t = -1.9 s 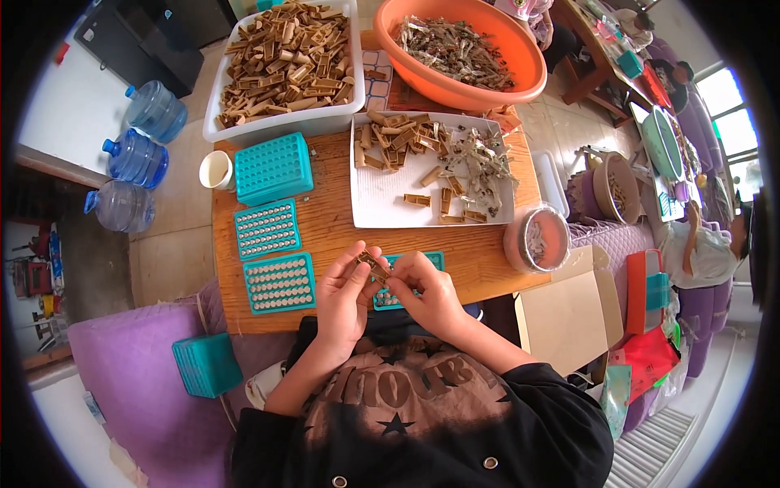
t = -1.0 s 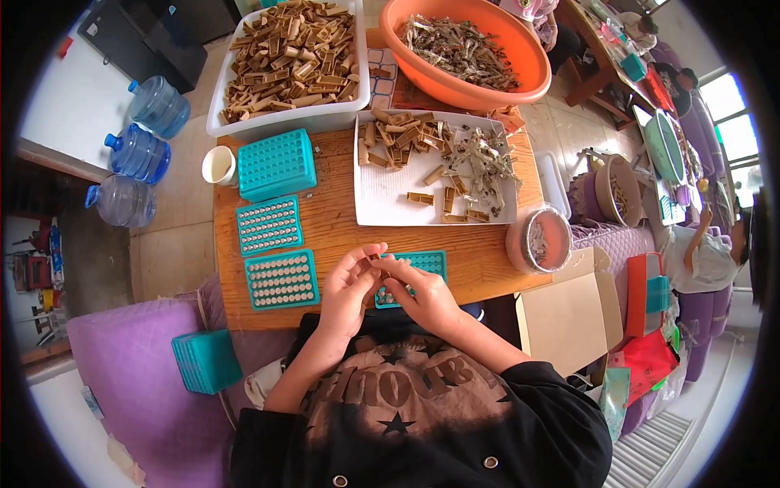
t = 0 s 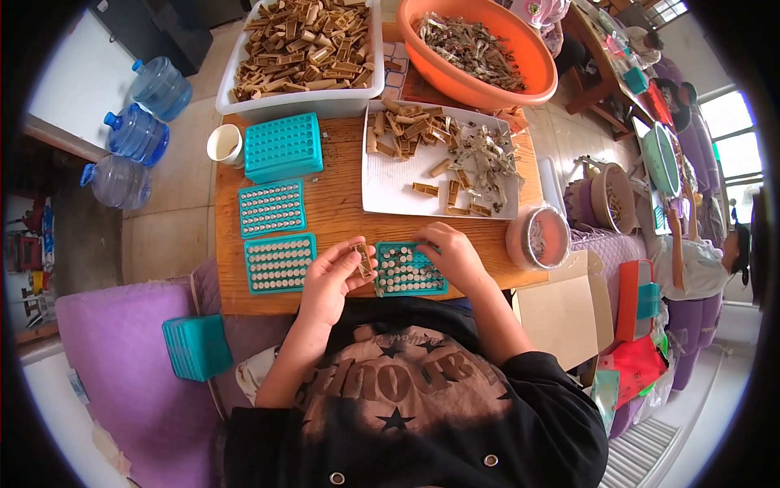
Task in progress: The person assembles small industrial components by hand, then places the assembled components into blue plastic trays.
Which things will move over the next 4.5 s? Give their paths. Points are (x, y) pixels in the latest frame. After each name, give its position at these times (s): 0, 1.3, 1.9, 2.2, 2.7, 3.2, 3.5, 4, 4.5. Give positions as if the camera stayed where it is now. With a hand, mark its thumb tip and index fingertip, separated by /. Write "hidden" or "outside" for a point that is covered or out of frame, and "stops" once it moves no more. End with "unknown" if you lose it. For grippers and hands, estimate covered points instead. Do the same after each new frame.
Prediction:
brown plastic casing half: (363, 260) (359, 260) (361, 262) (363, 262) (386, 268) (380, 268) (380, 269) (385, 258) (388, 257)
left hand: (356, 254)/(363, 240) (352, 254)/(358, 240) (354, 256)/(360, 241) (357, 256)/(363, 242) (379, 263)/(386, 250) (375, 262)/(385, 251) (376, 261)/(385, 250) (386, 266)/(387, 242) (388, 265)/(387, 238)
right hand: (420, 247)/(418, 236) (418, 257)/(415, 251) (423, 264)/(418, 256) (418, 264)/(417, 258) (401, 265)/(400, 254) (416, 252)/(414, 240) (411, 255)/(410, 247) (398, 260)/(398, 254) (394, 257)/(394, 244)

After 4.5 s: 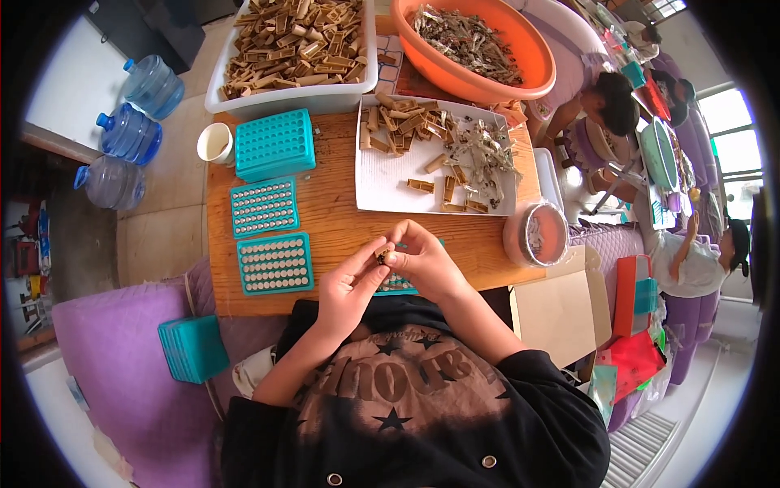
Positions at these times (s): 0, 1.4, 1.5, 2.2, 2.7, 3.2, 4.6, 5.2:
brown plastic casing half: (383, 257) (350, 259) (351, 256) (373, 256) (376, 253) (364, 252) (365, 272) (344, 263)
brown plastic casing cover: hidden hidden (404, 167) (382, 243) (383, 253) (392, 282) (365, 271) (344, 263)
left hand: (383, 265)/(382, 237) (340, 264)/(341, 238) (340, 258)/(343, 233) (363, 262)/(365, 236) (364, 262)/(364, 234) (352, 258)/(350, 230) (383, 277)/(375, 245) (357, 271)/(352, 244)
right hand: (389, 257)/(389, 244) (405, 163)/(407, 160) (411, 170)/(415, 166) (388, 258)/(385, 233) (389, 272)/(391, 243) (398, 295)/(391, 272) (384, 278)/(382, 255) (354, 282)/(354, 259)

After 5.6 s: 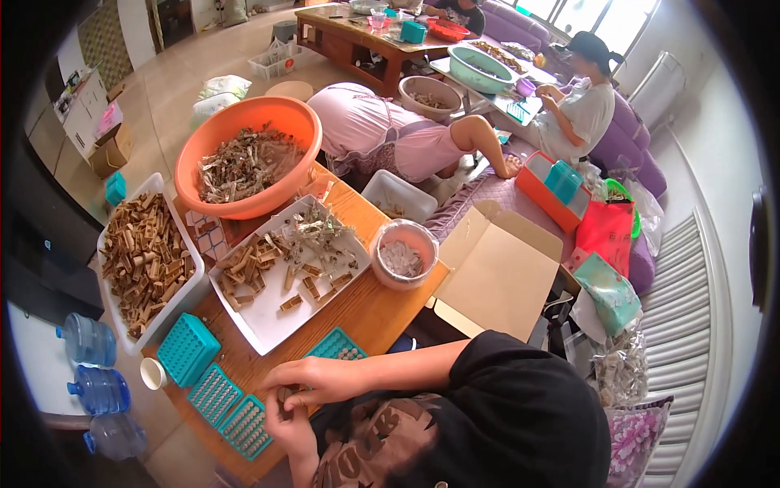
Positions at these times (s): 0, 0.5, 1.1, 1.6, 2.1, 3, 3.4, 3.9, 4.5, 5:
brown plastic casing half: (285, 398) (290, 391) (302, 379) (316, 380) (310, 398) (313, 383) (305, 385) (309, 381) (326, 382) (419, 204)
brown plastic casing cover: (285, 398) (290, 391) (301, 378) (316, 380) (310, 398) (313, 383) (305, 385) (309, 381) (326, 382) (419, 204)
left hand: (295, 395)/(277, 379) (300, 386)/(286, 374) (315, 384)/(298, 367) (324, 381)/(313, 363) (320, 397)/(307, 394) (313, 381)/(317, 369) (314, 387)/(322, 380) (319, 378)/(319, 374) (337, 388)/(341, 376) (266, 375)/(269, 365)
right hand: (292, 410)/(263, 386) (293, 400)/(276, 381) (318, 380)/(306, 366) (316, 395)/(295, 373) (364, 270)/(359, 267) (337, 326)/(337, 324) (311, 376)/(306, 373) (316, 373)/(309, 369) (334, 381)/(320, 371) (425, 198)/(425, 198)

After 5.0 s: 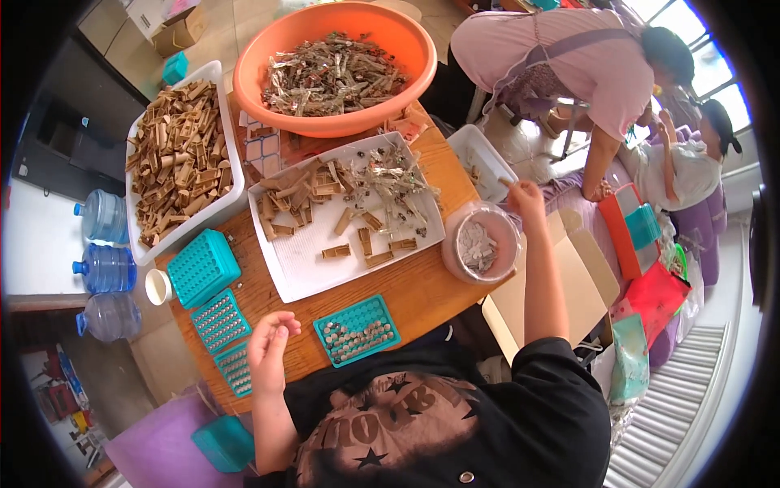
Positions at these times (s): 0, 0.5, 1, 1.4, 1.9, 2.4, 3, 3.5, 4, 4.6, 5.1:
brown plastic casing half: (335, 251) (335, 251) (335, 251) (333, 256) (341, 300) (351, 344) (353, 369) (328, 375) (301, 380) (303, 376) (293, 373)
small LED strip with wires: hidden hidden hidden hidden hidden hidden (427, 189) (340, 320) (362, 343) (367, 343) (358, 356)
left hand: (283, 328)/(290, 316) (289, 325)/(296, 318) (312, 336)/(320, 336) (302, 336)/(316, 339) (319, 342)/(326, 329) (357, 348)/(349, 332) (356, 362)/(351, 354) (350, 351)/(359, 346) (335, 360)/(329, 349) (337, 364)/(341, 345) (323, 354)/(326, 344)
right hand: (516, 181)/(516, 181) (499, 172)/(500, 168) (345, 252)/(345, 242) (340, 258)/(342, 252) (340, 345)/(330, 341) (399, 233)/(400, 218) (411, 200)/(418, 194) (360, 317)/(371, 302) (363, 344)/(366, 335) (373, 343)/(381, 332) (377, 369)/(370, 356)

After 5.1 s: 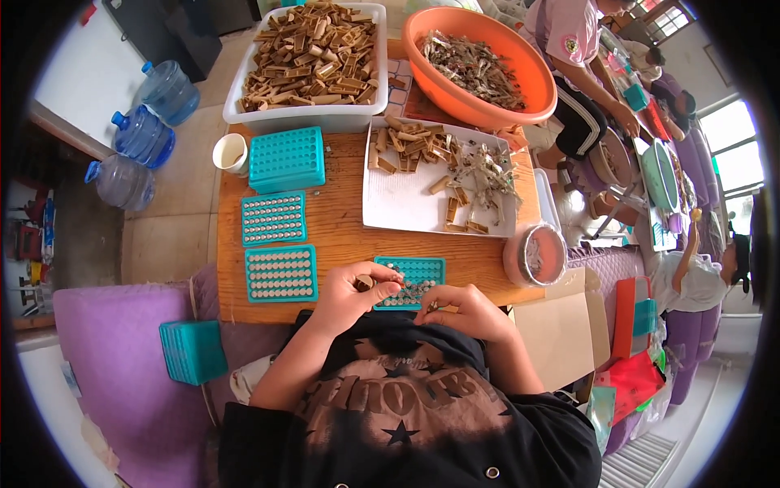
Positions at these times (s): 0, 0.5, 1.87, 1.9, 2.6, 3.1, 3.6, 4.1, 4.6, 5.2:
brown plastic casing half: (363, 284) (366, 285) (386, 292) (386, 293) (376, 273) (356, 271) (346, 273) (358, 276) (370, 279) (371, 283)
small LED strip with wires: (420, 299) (403, 283) (391, 346) (392, 340) (392, 312) (374, 306) (365, 305) (370, 309) (374, 311) (376, 315)
left hand: (393, 282)/(395, 276) (401, 289)/(400, 279) (391, 306)/(398, 274) (391, 307)/(398, 274) (367, 270)/(374, 257) (356, 270)/(351, 259) (335, 265)/(344, 254) (351, 269)/(359, 255) (364, 272)/(371, 257) (365, 276)/(374, 263)
right hand: (429, 320)/(426, 305) (406, 292)/(412, 277) (398, 304)/(406, 300) (398, 306)/(407, 300) (395, 292)/(395, 256) (410, 270)/(408, 257) (402, 276)/(402, 264) (401, 271)/(400, 266) (381, 273)/(377, 264) (384, 275)/(377, 262)

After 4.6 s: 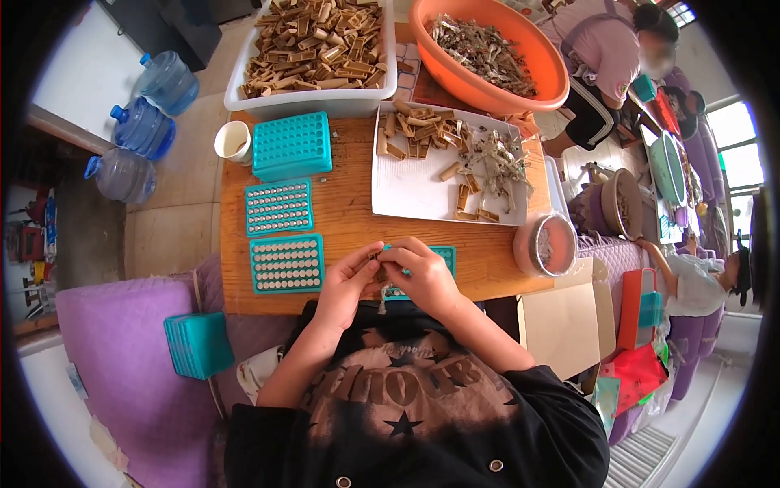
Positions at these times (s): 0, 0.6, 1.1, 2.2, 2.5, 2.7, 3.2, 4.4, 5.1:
brown plastic casing half: (379, 268) (380, 272) (365, 269) (375, 264) (377, 262) (377, 264) (376, 263) (356, 263) (369, 247)
brown plastic casing cover: hidden hidden hidden hidden hidden hidden hidden (397, 160) (384, 244)
left hand: (372, 262)/(379, 245) (373, 265)/(382, 251) (357, 261)/(369, 248) (373, 263)/(381, 246) (379, 267)/(382, 245) (381, 268)/(381, 244) (380, 273)/(379, 247) (342, 264)/(354, 246) (355, 247)/(362, 228)
right hand: (390, 262)/(386, 254) (393, 264)/(386, 251) (404, 259)/(402, 251) (393, 267)/(393, 255) (392, 262)/(393, 255) (389, 265)/(392, 254) (382, 270)/(383, 249) (404, 167)/(413, 162) (392, 260)/(392, 240)

